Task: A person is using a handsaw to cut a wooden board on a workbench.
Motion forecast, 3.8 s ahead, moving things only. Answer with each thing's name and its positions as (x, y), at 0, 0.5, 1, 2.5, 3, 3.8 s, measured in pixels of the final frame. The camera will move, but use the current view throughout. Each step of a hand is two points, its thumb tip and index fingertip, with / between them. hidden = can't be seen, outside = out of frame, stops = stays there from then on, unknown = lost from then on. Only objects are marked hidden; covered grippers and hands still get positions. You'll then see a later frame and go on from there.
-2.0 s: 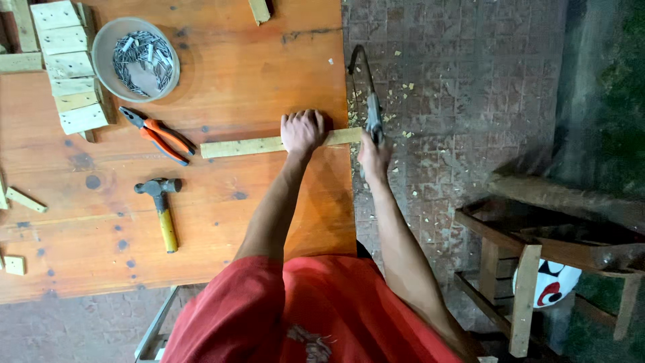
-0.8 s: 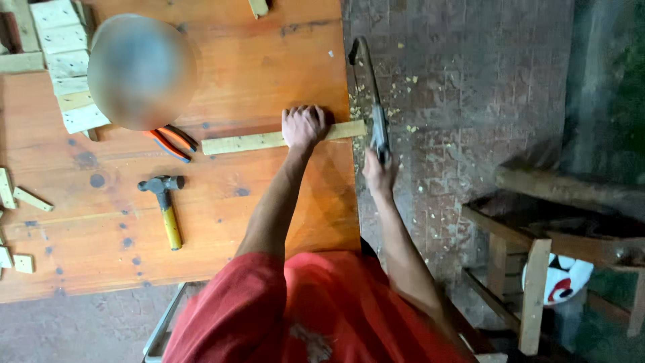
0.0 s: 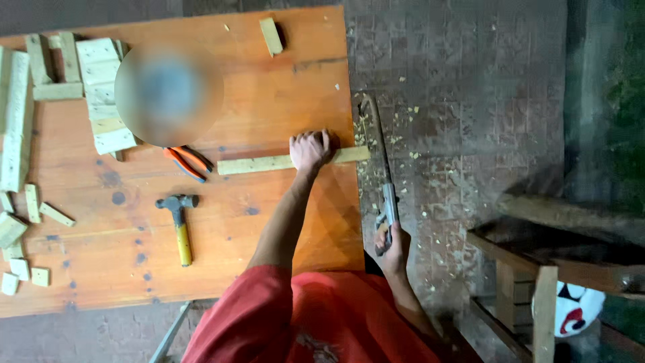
hacksaw with grey handle: (387, 182) (389, 180) (382, 157) (375, 118) (379, 139) (383, 125)
left hand: (324, 132)/(321, 139) (327, 131)/(321, 141) (338, 146)/(328, 142) (332, 140)/(327, 139) (335, 143)/(330, 140) (338, 151)/(332, 148)
right hand: (396, 220)/(381, 243) (400, 217)/(385, 243) (395, 189)/(378, 217) (384, 142)/(371, 161) (389, 165)/(376, 190) (392, 144)/(376, 168)

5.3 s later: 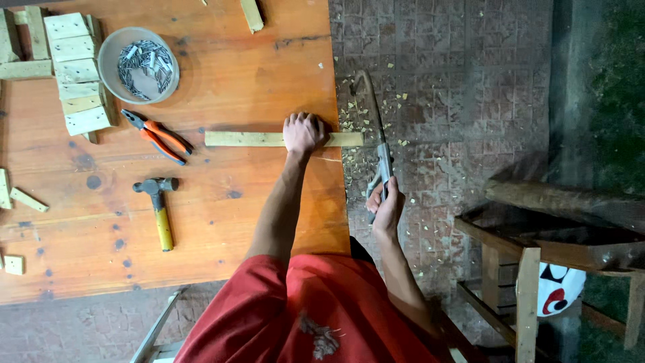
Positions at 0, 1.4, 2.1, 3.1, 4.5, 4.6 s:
hacksaw with grey handle: (382, 144) (366, 94) (370, 125) (383, 134) (379, 123) (371, 103)
left hand: (320, 122)/(313, 124) (334, 136)/(320, 122) (329, 146)/(320, 126) (321, 151)/(312, 129) stops
right hand: (394, 177)/(376, 201) (378, 107)/(364, 138) (383, 148)/(370, 186) (399, 161)/(381, 192) (390, 159)/(377, 175) (379, 132)/(365, 153)

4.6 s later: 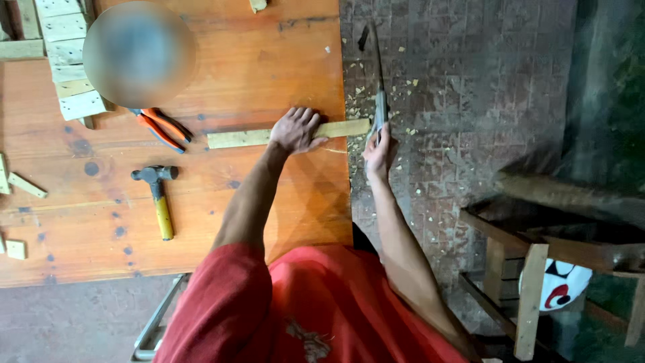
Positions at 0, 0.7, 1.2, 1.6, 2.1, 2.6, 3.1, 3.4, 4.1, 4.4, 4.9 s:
hacksaw with grey handle: (381, 93) (382, 99) (383, 94) (387, 126) (397, 147) (387, 129) (380, 96) (381, 98) (381, 115) (386, 121) (386, 114)
right hand: (388, 125)/(371, 147) (387, 127)/(377, 145) (391, 116)/(375, 140) (396, 152)/(382, 178) (410, 181)/(390, 213) (400, 162)/(383, 191) (390, 114)/(374, 146) (389, 121)/(374, 148) (365, 161)/(371, 152) (394, 152)/(384, 187) (376, 154)/(372, 171)

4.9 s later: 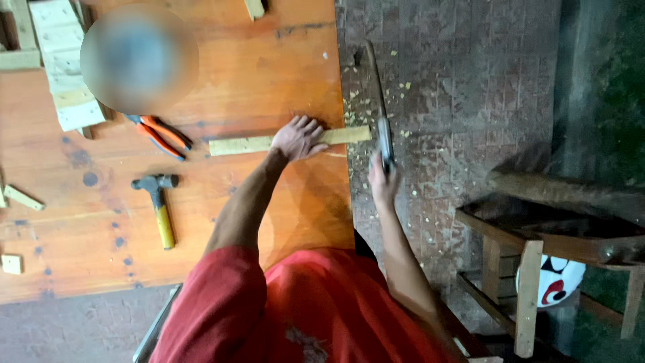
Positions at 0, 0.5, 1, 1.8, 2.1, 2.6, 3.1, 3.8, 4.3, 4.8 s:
hacksaw with grey handle: (383, 115) (386, 154) (386, 145) (387, 128) (383, 103) (388, 139) (383, 110) (384, 102) (376, 97) (393, 135)
left hand: (327, 146)/(319, 130) (327, 145)/(320, 128) (327, 144)/(320, 127) (328, 144)/(318, 129) (327, 143)/(320, 126) (329, 142)/(331, 116) stops
right hand: (375, 154)/(371, 171) (374, 201)/(377, 219) (373, 188)/(372, 207) (374, 172)/(376, 184) (372, 145)/(374, 154) (378, 188)/(382, 204) (372, 148)/(372, 159) (376, 117)/(379, 134) (371, 95)/(374, 113) (384, 162)/(386, 188)

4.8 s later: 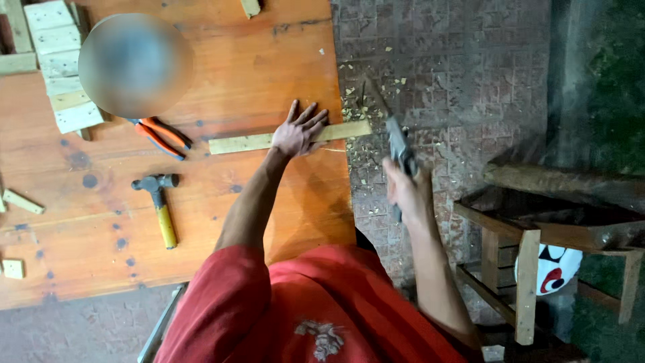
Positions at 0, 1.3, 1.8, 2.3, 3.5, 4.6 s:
hacksaw with grey handle: (393, 129) (382, 106) (389, 147) (381, 96) (387, 152) (383, 100)
right hand: (385, 156)/(388, 181) (393, 134)/(381, 159) (402, 194)/(383, 217) (391, 126)/(374, 150) (397, 185)/(387, 215) (390, 119)/(378, 146)

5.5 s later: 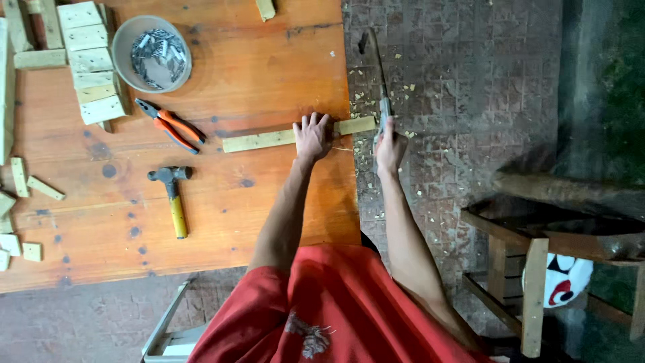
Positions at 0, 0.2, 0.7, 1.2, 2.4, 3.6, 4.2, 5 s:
hacksaw with grey handle: (384, 99) (388, 125) (390, 104) (396, 144) (392, 109) (394, 110) (381, 88) (379, 90)
right hand: (388, 118)/(376, 144) (401, 143)/(385, 170) (397, 126)/(382, 154) (405, 174)/(389, 199) (386, 123)/(386, 156) (383, 130)/(389, 160) (374, 114)/(373, 127) (367, 103)/(368, 124)

